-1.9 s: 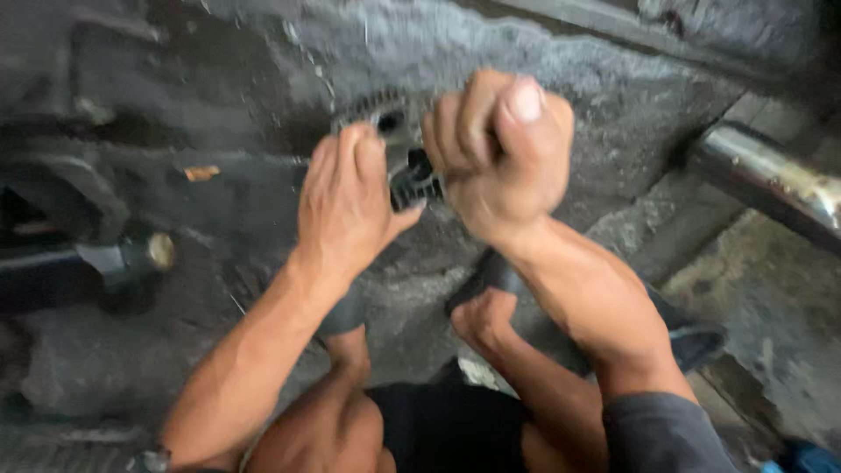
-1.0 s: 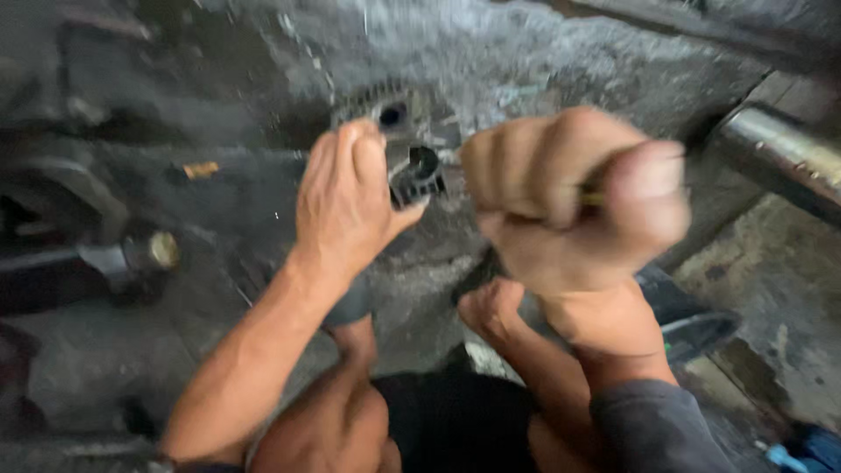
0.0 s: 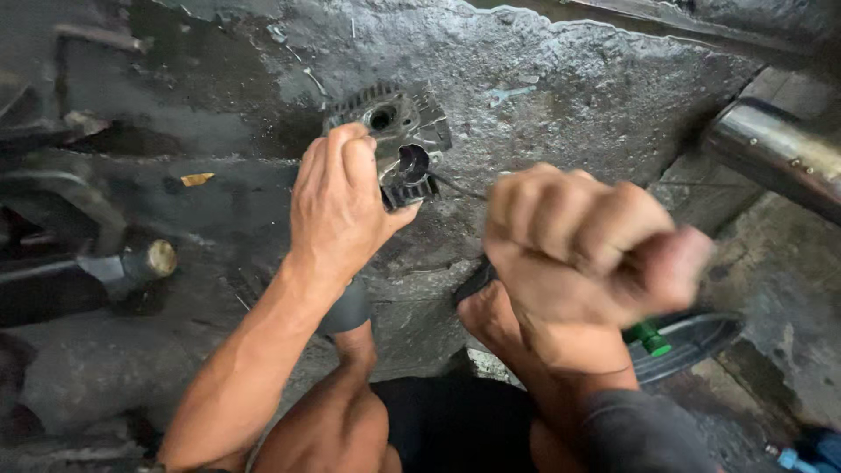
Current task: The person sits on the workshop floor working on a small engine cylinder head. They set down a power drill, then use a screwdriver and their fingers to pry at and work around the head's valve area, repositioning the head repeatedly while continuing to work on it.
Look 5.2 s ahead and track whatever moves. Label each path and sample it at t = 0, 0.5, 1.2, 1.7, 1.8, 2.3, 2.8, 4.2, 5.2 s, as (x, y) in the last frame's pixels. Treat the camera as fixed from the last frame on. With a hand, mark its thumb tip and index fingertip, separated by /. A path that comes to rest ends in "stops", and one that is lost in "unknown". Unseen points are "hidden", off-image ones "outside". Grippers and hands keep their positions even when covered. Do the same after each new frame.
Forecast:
yellow-handled screwdriver: (506, 206) (485, 203) (481, 213) (475, 227) (483, 227) (517, 230) (487, 223) hidden hidden
left hand: (411, 205)/(372, 145) (409, 201)/(372, 134) (411, 195)/(368, 141) (416, 190)/(361, 147) (419, 189)/(360, 147) (430, 190)/(355, 146) (427, 201)/(357, 152) (433, 197)/(369, 147) (421, 197)/(362, 146)
right hand: (686, 219)/(576, 249) (624, 199)/(529, 227) (579, 252)/(502, 243) (546, 277)/(487, 263) (575, 289)/(506, 276) (628, 262)/(582, 269) (669, 328)/(563, 292) (556, 218)/(517, 240) (514, 246)/(502, 248)

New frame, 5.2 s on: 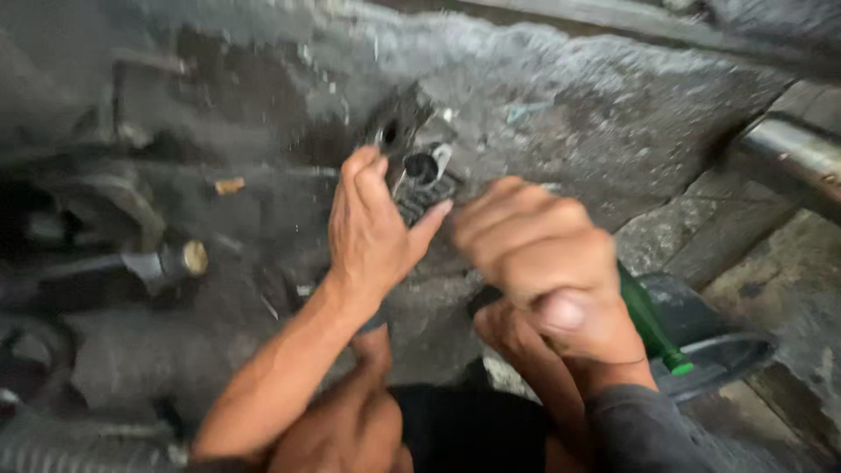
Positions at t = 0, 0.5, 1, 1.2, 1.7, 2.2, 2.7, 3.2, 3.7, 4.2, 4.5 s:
finned metal cylinder head: (411, 152) (414, 155) (413, 151) (414, 150) (415, 152) (413, 152) (418, 148) (419, 149) (418, 147) (423, 128) (412, 133)
yellow-handled screwdriver: hidden hidden (551, 204) (555, 194) (563, 174) (498, 209) hidden hidden hidden (647, 128) (602, 175)
left hand: (437, 208)/(381, 159) (443, 211)/(384, 162) (444, 210)/(386, 162) (447, 209)/(390, 159) (452, 212)/(392, 158) (447, 212)/(390, 162) (447, 216)/(391, 163) (450, 212)/(399, 158) (455, 201)/(402, 152) (452, 176)/(390, 132) (448, 180)/(388, 143)
right hand: (513, 260)/(509, 261) (616, 274)/(571, 295) (709, 225)/(597, 232) (738, 217)/(643, 203) (725, 204)/(671, 178) (646, 261)/(563, 256) (561, 289)/(514, 273) (537, 262)/(510, 250) (520, 250)/(506, 251) outside outside/(746, 217)

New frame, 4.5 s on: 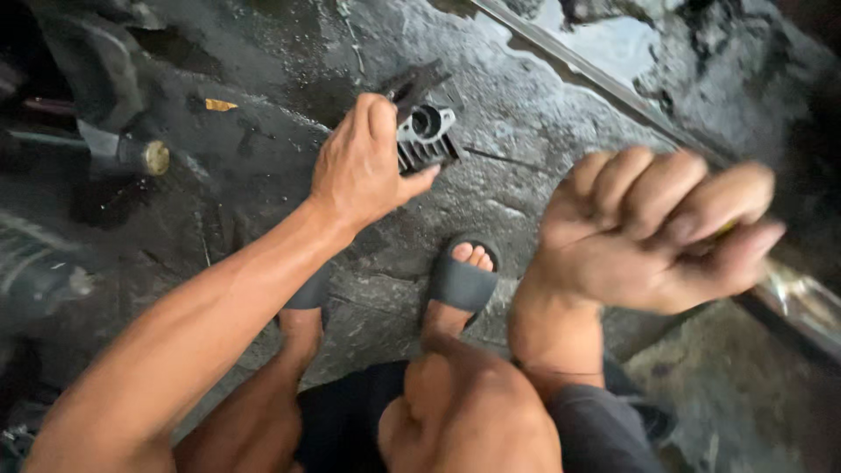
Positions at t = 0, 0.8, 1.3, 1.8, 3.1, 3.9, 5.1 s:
finned metal cylinder head: (414, 118) (421, 125) (421, 131) (418, 126) (419, 127) (416, 130) (405, 142)
yellow-handled screwdriver: (572, 177) (524, 158) (523, 152) (523, 145) hidden hidden hidden
left hand: (432, 174)/(390, 117) (444, 186)/(403, 127) (445, 189)/(409, 131) (441, 190)/(399, 128) (437, 185)/(397, 129) (433, 186)/(393, 129) (420, 195)/(372, 145)
right hand: (764, 240)/(677, 232) (698, 199)/(620, 204) (610, 152)/(552, 187) (674, 174)/(608, 200) (578, 165)/(529, 184) (591, 181)/(563, 217) (644, 172)/(588, 221)

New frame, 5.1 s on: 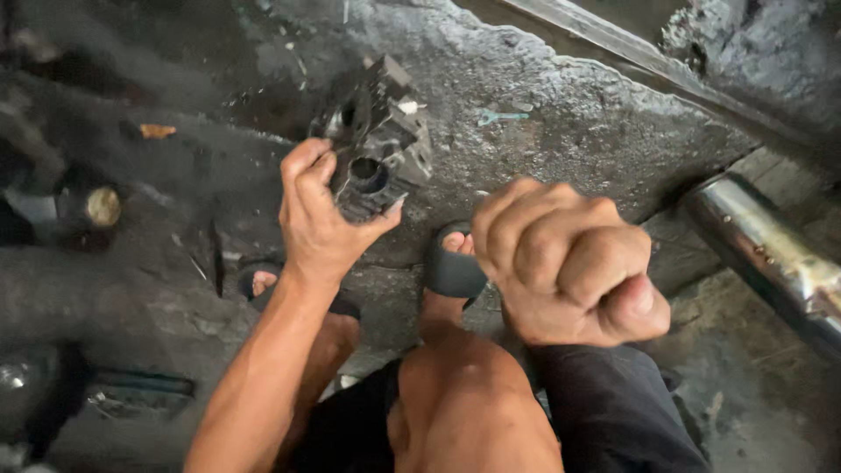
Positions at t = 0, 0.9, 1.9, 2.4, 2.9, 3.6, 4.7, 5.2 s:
finned metal cylinder head: (372, 141) (371, 130) (351, 193) (358, 197) (358, 195) (355, 191) (349, 184) (356, 179)
left hand: (398, 195)/(331, 157) (391, 185)/(324, 142) (373, 240)/(303, 211) (382, 243)/(313, 214) (373, 240)/(305, 208) (382, 234)/(307, 208) (367, 225)/(301, 200) (374, 219)/(306, 195)
right hand: (620, 277)/(563, 289) (541, 229)/(494, 238) (437, 322)/(410, 235) (422, 301)/(391, 243) (440, 280)/(410, 245) (413, 281)/(379, 238) (423, 262)/(383, 237) (423, 280)/(384, 236)

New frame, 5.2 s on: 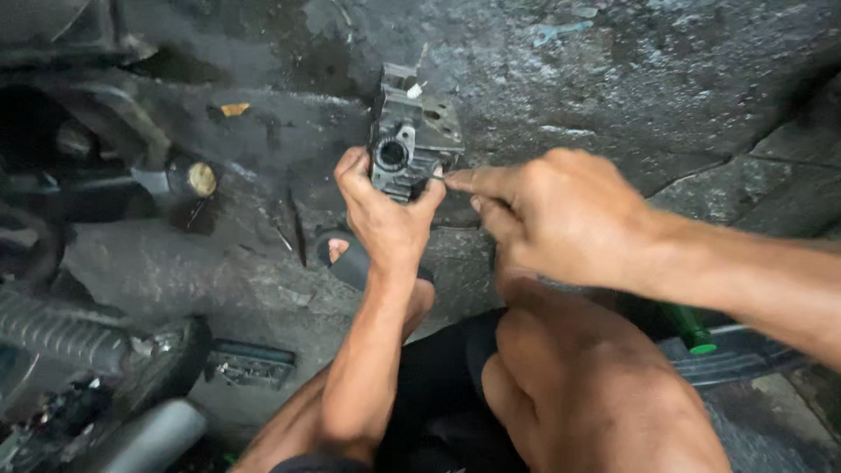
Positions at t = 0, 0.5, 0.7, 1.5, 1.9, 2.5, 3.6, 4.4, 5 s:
finned metal cylinder head: (411, 134) (409, 135) (413, 129) (418, 127) (419, 128) (422, 116) (418, 123) (415, 135) (412, 129)
yellow-handled screwdriver: (460, 181) (460, 174) (469, 160) (472, 170) (464, 175) (533, 117) hidden hidden (475, 185)
left hand: (434, 174)/(365, 154) (440, 169)/(363, 152) (449, 158)/(372, 147) (446, 157)/(371, 139) (449, 159)/(374, 136) (478, 149)/(426, 118) (462, 174)/(420, 133) (439, 180)/(401, 131) (430, 184)/(390, 142)
right hand: (484, 214)/(440, 176) (484, 194)/(455, 171) (498, 186)/(474, 156) (504, 210)/(475, 166) (481, 218)/(451, 162) (602, 171)/(543, 120) (555, 196)/(524, 158) (542, 205)/(526, 170) (505, 226)/(472, 184)

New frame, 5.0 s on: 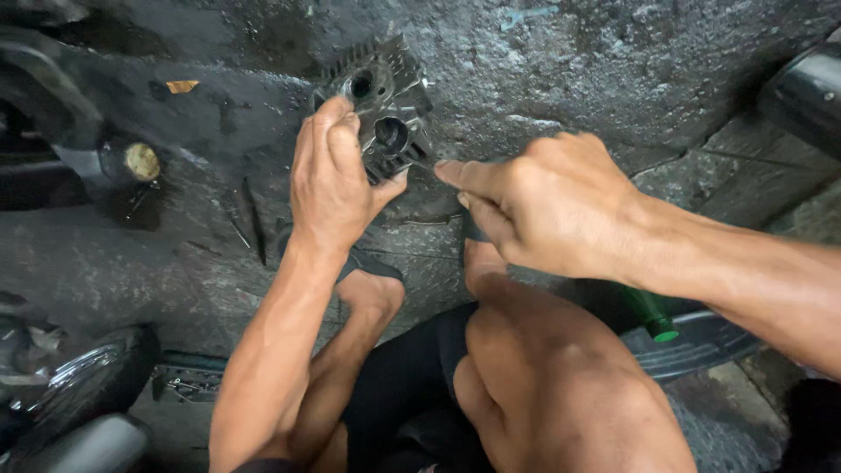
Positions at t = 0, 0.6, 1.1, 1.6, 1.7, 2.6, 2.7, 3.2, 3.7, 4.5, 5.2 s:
finned metal cylinder head: (377, 108) (337, 135) (337, 135) (337, 135) (337, 135) (337, 135) (337, 135) (352, 124) (351, 128) (370, 130) (365, 133)
yellow-handled screwdriver: (444, 171) (539, 85) (500, 102) (508, 102) stops
thin metal scraping tool: (238, 231) (238, 231) (214, 233) (190, 234) (191, 253) (428, 187) (421, 179) (381, 166) hidden hidden hidden
left hand: (398, 174)/(355, 124) (386, 178)/(312, 106) (196, 213)/(190, 216) (209, 220)/(197, 228) (199, 230)/(194, 235) (407, 194)/(406, 188) (397, 195)/(380, 181) (387, 181)/(315, 119) (404, 177)/(325, 126) (422, 181)/(345, 142) (407, 146)/(319, 98)
right hand: (474, 209)/(441, 167) (497, 83)/(513, 69) (443, 131)/(461, 102) (498, 91)/(513, 62) (499, 112)/(511, 84) (440, 201)/(431, 178) (434, 194)/(422, 170) (388, 176)/(396, 160) (391, 177)/(401, 162) (415, 182)/(429, 170) (414, 184)/(432, 164)

